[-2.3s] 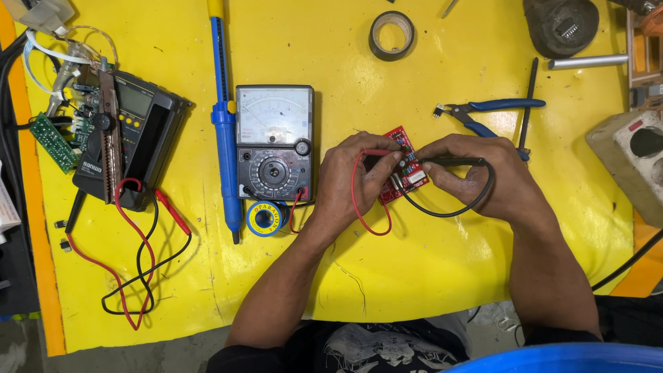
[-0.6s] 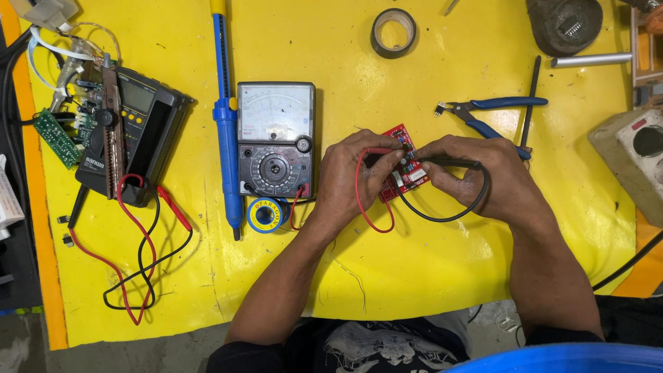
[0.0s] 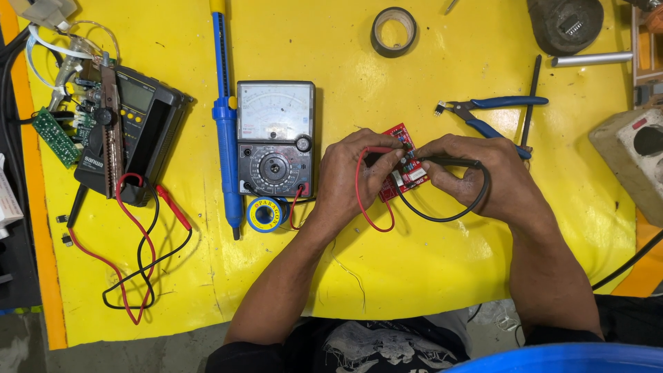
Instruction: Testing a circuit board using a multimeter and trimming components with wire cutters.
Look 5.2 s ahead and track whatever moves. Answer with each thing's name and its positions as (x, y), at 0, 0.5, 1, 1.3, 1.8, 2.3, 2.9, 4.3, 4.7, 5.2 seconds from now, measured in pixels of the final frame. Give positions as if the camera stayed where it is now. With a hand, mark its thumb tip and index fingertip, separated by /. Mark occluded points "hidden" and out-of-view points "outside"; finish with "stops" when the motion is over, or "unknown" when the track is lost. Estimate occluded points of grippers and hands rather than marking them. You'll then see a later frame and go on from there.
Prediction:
red multimeter probe with lead: (379, 150) (382, 152) (382, 153) (380, 152) (382, 153) (380, 150) (382, 153) (374, 148) (365, 150) (375, 157)
black multimeter probe with lead: (450, 161) (456, 157) (452, 157) (453, 158) (452, 159) (452, 160) (452, 159) (453, 159) (443, 175) (433, 179)
left hand: (399, 153)/(402, 143) (400, 154)/(406, 144) (400, 154)/(405, 144) (400, 155)/(405, 145) (401, 154)/(407, 144) (401, 153)/(405, 142) (401, 155)/(406, 145) (400, 152)/(400, 148) (385, 157)/(385, 159) (384, 161)/(388, 150)
right hand: (424, 167)/(417, 154) (430, 167)/(424, 151) (429, 166)/(423, 150) (429, 166)/(423, 152) (430, 167)/(422, 153) (432, 167)/(424, 153) (431, 168)/(423, 152) (427, 164)/(424, 156) (414, 180)/(411, 168) (409, 183)/(400, 172)

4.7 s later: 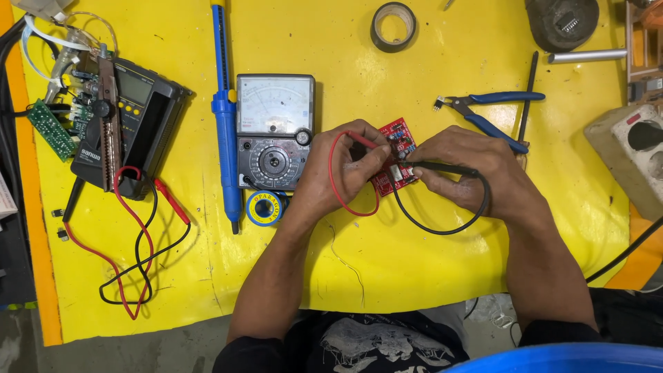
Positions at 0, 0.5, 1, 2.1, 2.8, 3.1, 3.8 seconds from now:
red multimeter probe with lead: (366, 142) (375, 150) (380, 162) (373, 150) (379, 134) stops
black multimeter probe with lead: (443, 167) (433, 171) (436, 171) (444, 163) (433, 136) stops
left hand: (385, 149)/(385, 152) (384, 154)/(388, 143) (385, 163)/(396, 152) (386, 152)/(391, 142) (392, 140)/(389, 138) stops
right hand: (414, 172)/(411, 160) (410, 175)/(400, 164) (408, 174)/(399, 165) (413, 169)/(407, 157) (407, 147)/(409, 138) stops

